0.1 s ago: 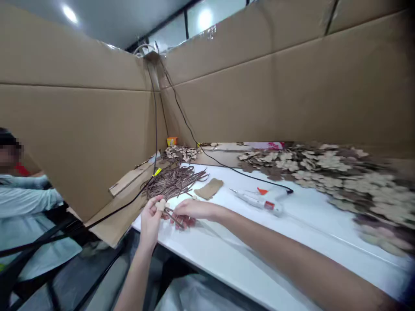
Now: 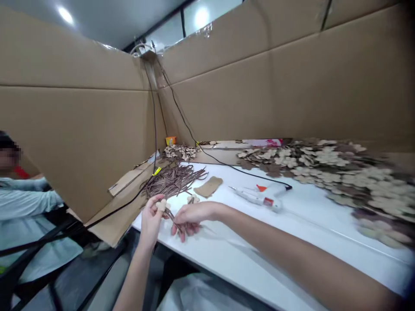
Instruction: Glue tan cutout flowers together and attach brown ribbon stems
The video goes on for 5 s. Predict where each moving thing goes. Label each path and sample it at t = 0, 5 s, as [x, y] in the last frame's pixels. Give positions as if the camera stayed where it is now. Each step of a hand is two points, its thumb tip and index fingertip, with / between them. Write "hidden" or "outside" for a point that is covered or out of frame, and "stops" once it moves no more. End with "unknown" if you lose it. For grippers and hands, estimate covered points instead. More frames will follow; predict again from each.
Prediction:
left hand: [166, 201]/[164, 196] [193, 225]/[206, 208]
right hand: [176, 224]/[175, 240] [324, 182]/[323, 178]

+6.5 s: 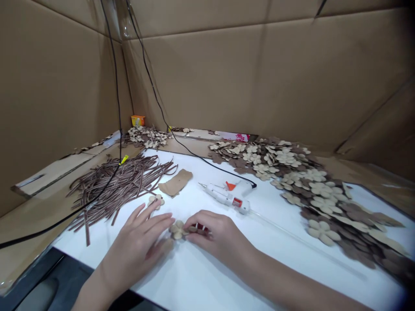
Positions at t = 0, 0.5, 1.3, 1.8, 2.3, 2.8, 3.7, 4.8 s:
white hot glue gun: [231, 198] [231, 198] [231, 199] [239, 215] [245, 234] [253, 258] [253, 263] [243, 231]
large tan cutout flower: [178, 230] [177, 230] [193, 235] stops
folded brown ribbon stem: hidden hidden hidden hidden hidden hidden [122, 201] [183, 256]
left hand: [164, 237]/[176, 222] [169, 244]/[184, 236] [179, 269]/[195, 241] [156, 254]/[175, 231] [143, 180]/[135, 187] [139, 174]/[136, 176] [128, 187]/[124, 202] [181, 263]/[190, 264]
right hand: [189, 235]/[185, 233] [194, 233]/[185, 233] [253, 193]/[230, 184] [249, 209]/[232, 201] unknown

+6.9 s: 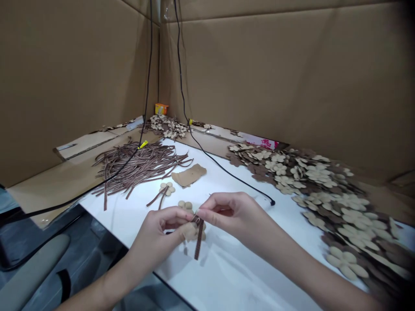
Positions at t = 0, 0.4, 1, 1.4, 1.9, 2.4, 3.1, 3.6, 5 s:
folded brown ribbon stem: [198, 235] [199, 214] [199, 214] [204, 209] [197, 218] [197, 222] [202, 215] [199, 219] [200, 216]
brown ribbon strip: [193, 221] [191, 214] [155, 211] stops
left hand: [197, 225]/[197, 224] [183, 206]/[179, 207] [146, 187]/[146, 179] [203, 209]/[207, 214] [210, 217]/[208, 227] [203, 210]/[210, 229] [199, 221]/[207, 238] [187, 194]/[190, 199] [203, 208]/[201, 227]
right hand: [196, 211]/[200, 222] [204, 204]/[211, 215] [205, 201]/[208, 211] [204, 199]/[206, 220] [206, 200]/[206, 214] [203, 201]/[207, 213] [208, 196]/[215, 210] [208, 198]/[212, 217] [207, 198]/[211, 214]

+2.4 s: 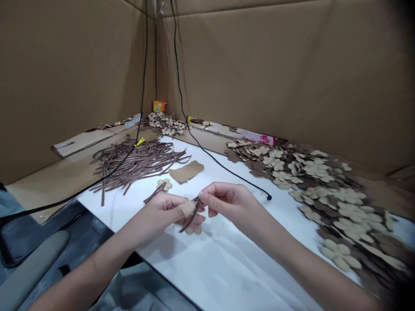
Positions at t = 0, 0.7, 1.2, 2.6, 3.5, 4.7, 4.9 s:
folded brown ribbon stem: [192, 214] [196, 208] [193, 212] [195, 209] [191, 210] [192, 212] [194, 206]
left hand: [198, 203]/[204, 221] [193, 213]/[201, 230] [181, 187]/[185, 193] [198, 201]/[196, 220] [191, 206]/[196, 215] [193, 204]/[198, 224] [200, 220]/[203, 223]
right hand: [197, 194]/[201, 206] [202, 189]/[209, 203] [202, 192]/[206, 210] [202, 191]/[206, 207] [200, 192]/[201, 205] [197, 193]/[202, 205] [200, 190]/[204, 202]

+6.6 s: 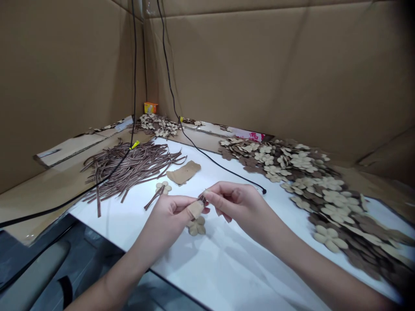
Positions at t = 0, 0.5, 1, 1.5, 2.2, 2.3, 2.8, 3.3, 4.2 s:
folded brown ribbon stem: [202, 200] [198, 214] [196, 213] [204, 205] [202, 199] [203, 200] [196, 217] [199, 203] [176, 213]
left hand: [205, 202]/[208, 220] [203, 205]/[213, 220] [197, 206]/[196, 199] [202, 199]/[204, 213] [203, 199]/[203, 211] [202, 199]/[203, 212] [196, 196]/[203, 214] [200, 202]/[200, 213] [179, 209]/[179, 222]
right hand: [204, 193]/[205, 207] [204, 197]/[206, 213] [201, 196]/[205, 210] [204, 193]/[208, 210] [205, 194]/[208, 210] [206, 194]/[209, 211] [202, 196]/[209, 216] [202, 196]/[207, 216] [211, 211]/[193, 204]

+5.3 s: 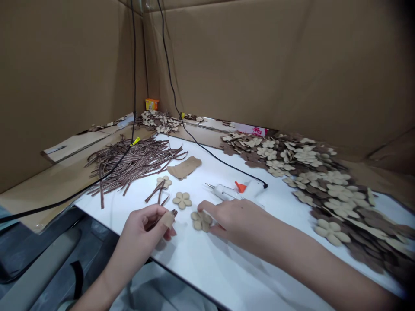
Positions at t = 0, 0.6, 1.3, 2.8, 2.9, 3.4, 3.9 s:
folded brown ribbon stem: [172, 215] [197, 221] [197, 223] [185, 220] stops
left hand: [174, 213]/[171, 228] [195, 226]/[196, 236] [198, 225]/[196, 236] [195, 223]/[192, 233] [194, 222]/[190, 233] [192, 220]/[189, 230] [193, 221]/[189, 230]
right hand: [214, 223]/[207, 216] [206, 212]/[205, 221] [203, 220]/[204, 228] [203, 220]/[206, 228] [204, 221]/[206, 228] [206, 223]/[207, 227] [207, 223]/[212, 228]

